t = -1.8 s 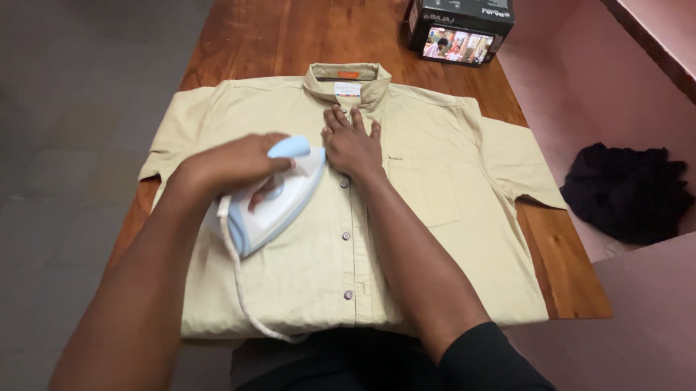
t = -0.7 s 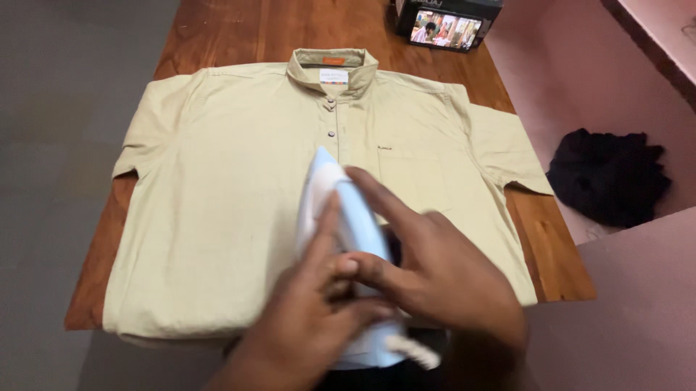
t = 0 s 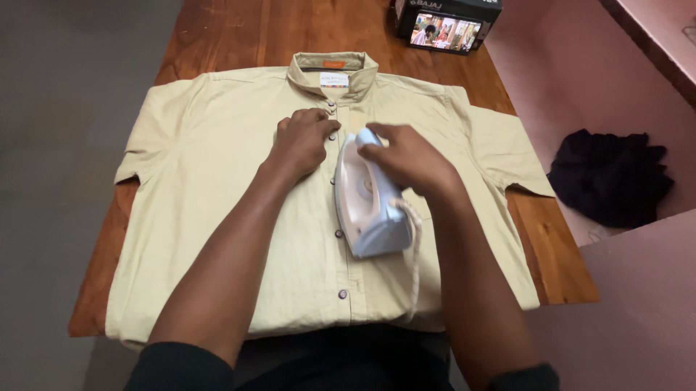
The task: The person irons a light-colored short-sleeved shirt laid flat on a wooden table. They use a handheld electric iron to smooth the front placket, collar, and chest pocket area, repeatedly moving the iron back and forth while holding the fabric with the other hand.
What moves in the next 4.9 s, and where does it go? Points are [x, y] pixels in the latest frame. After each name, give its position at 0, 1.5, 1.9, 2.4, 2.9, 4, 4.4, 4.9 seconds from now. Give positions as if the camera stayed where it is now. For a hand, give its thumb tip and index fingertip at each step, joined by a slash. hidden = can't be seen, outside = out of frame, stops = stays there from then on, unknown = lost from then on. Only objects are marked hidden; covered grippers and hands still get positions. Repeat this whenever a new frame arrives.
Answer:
white and light blue electric iron: [370, 195] [405, 231] [508, 272] [480, 197] [453, 133] [443, 120] [430, 112] [428, 116]
left hand: [317, 136]/[337, 124] [362, 146]/[351, 127] [361, 144]/[352, 126] [424, 184]/[419, 154] [422, 187]/[420, 154] [399, 165]/[372, 129] [401, 166]/[366, 128] [399, 167]/[365, 129]
right hand: [364, 149]/[364, 136] [403, 190]/[405, 161] [512, 231]/[520, 210] [480, 163]/[486, 151] [447, 94]/[464, 102] [424, 90]/[433, 79] [412, 85]/[424, 72] [410, 90]/[420, 75]

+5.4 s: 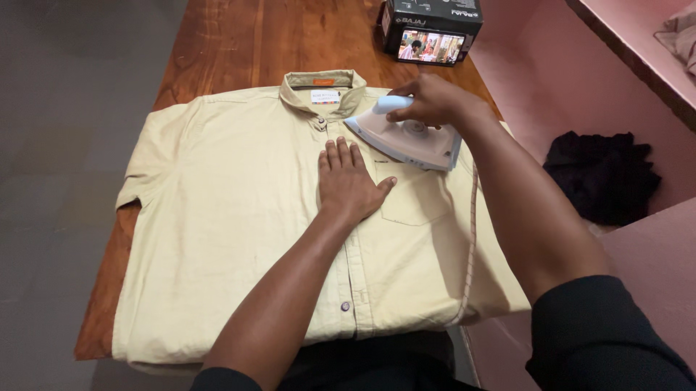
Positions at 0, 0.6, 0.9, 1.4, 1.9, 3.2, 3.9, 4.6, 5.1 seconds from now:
white and light blue electric iron: [407, 136] [402, 125] [413, 131] [403, 121] [421, 173] [464, 196] [453, 275] [409, 271] [388, 263]
left hand: [393, 179]/[351, 141] [365, 157]/[350, 151] [350, 159]/[344, 140] [349, 156]/[338, 131] [371, 165]/[366, 142] [382, 169]/[374, 142] [378, 171]/[371, 145] [342, 160]/[353, 140] [336, 159]/[329, 144]
right hand: [393, 121]/[394, 100] [390, 96]/[404, 99] [388, 108]/[413, 102] [384, 98]/[404, 93] [401, 134]/[418, 131] [446, 154]/[451, 142] [425, 233]/[425, 212] [379, 219]/[383, 203] [365, 217]/[365, 199]

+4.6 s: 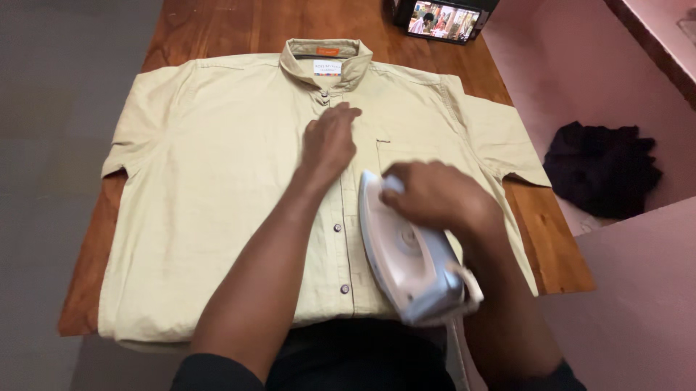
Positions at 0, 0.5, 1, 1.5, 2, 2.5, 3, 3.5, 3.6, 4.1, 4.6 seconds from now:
white and light blue electric iron: [411, 248] [390, 240] [394, 231] [375, 199] [377, 209] [423, 326] [339, 228] [279, 219] [278, 223] [274, 172] [268, 210]
left hand: [345, 134]/[357, 113] [339, 132]/[333, 116] [340, 131]/[332, 116] [324, 124]/[334, 115] [331, 127]/[334, 111] [327, 125]/[334, 108] [281, 83]/[285, 71] [298, 179]/[251, 138] [297, 190]/[265, 136] [288, 132]/[273, 99] [284, 174]/[276, 122]
right hand: [384, 195]/[387, 179] [369, 192]/[369, 174] [371, 185]/[373, 163] [357, 148]/[360, 137] [357, 160]/[362, 148] [394, 277]/[387, 250] [320, 171]/[320, 166] [299, 110]/[314, 117] [307, 126]/[318, 105] [312, 129]/[320, 104] [315, 123]/[313, 98]

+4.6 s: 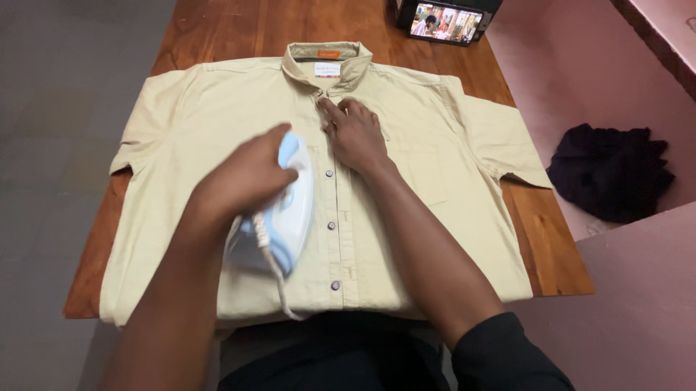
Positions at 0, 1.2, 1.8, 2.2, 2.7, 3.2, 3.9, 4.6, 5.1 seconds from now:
white and light blue electric iron: [276, 209] [282, 156] [285, 144] [285, 142] [283, 147] [254, 138] [286, 163] [279, 307] [267, 291]
left hand: [292, 174]/[286, 122] [299, 127]/[297, 85] [296, 125]/[301, 104] [296, 122]/[299, 99] [298, 121]/[296, 94] [261, 110]/[251, 102] [300, 135]/[293, 114] [274, 283]/[297, 217] [259, 270]/[260, 209]
right hand: [325, 124]/[323, 100] [332, 115]/[322, 93] [332, 116]/[322, 93] [334, 119]/[323, 92] [333, 111]/[320, 80] [331, 125]/[321, 94] [324, 114]/[321, 93] [328, 120]/[319, 93] [323, 123]/[317, 93]

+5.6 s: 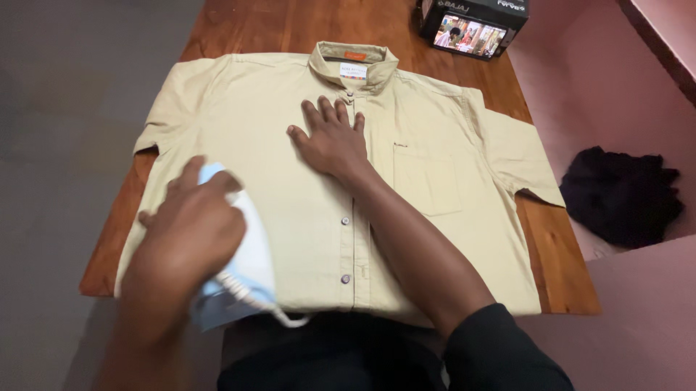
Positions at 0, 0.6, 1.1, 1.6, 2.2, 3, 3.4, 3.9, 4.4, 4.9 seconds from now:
white and light blue electric iron: [231, 250] [232, 243] [302, 267] [292, 289] [297, 296] [220, 146] [224, 138] [232, 98] [226, 98] [238, 100]
left hand: [222, 217]/[231, 192] [237, 216]/[239, 160] [317, 233]/[317, 178] [300, 265]/[312, 205] [309, 270]/[309, 201] [216, 75]/[210, 42] [228, 116]/[225, 121] [233, 71]/[232, 82] [230, 82]/[230, 61] [246, 81]/[234, 79]
right hand: [291, 128]/[307, 100] [293, 128]/[309, 100] [305, 122]/[310, 99] [303, 124]/[318, 100] [311, 118]/[320, 104] [315, 124]/[322, 101] stops

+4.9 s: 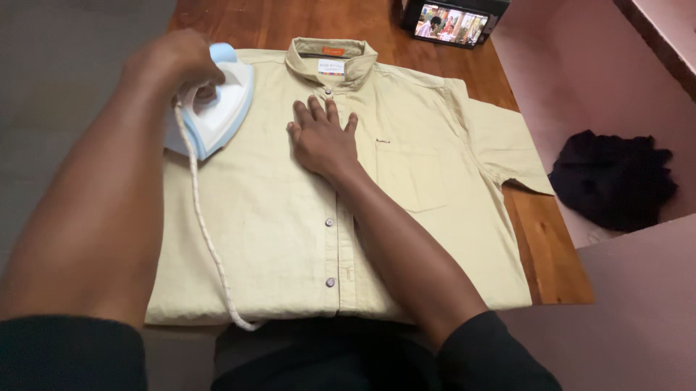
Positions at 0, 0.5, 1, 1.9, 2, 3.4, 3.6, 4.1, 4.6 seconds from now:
white and light blue electric iron: [212, 103] [243, 94] [234, 103] [241, 101] [241, 105] [275, 148] [271, 175] [246, 317] [260, 210]
left hand: [218, 82]/[206, 81] [232, 80]/[231, 67] [235, 86]/[237, 56] [233, 90]/[251, 53] [230, 97]/[249, 55] [284, 119]/[281, 97] [289, 148]/[288, 119] [264, 297]/[264, 235] [264, 169]/[246, 137]
right hand: [293, 126]/[300, 102] [292, 125]/[300, 101] [300, 99]/[307, 80] [312, 103]/[316, 77] [312, 102]/[316, 78] [327, 99]/[313, 85] [327, 102]/[312, 87] [330, 102]/[311, 84] [324, 97]/[309, 77]

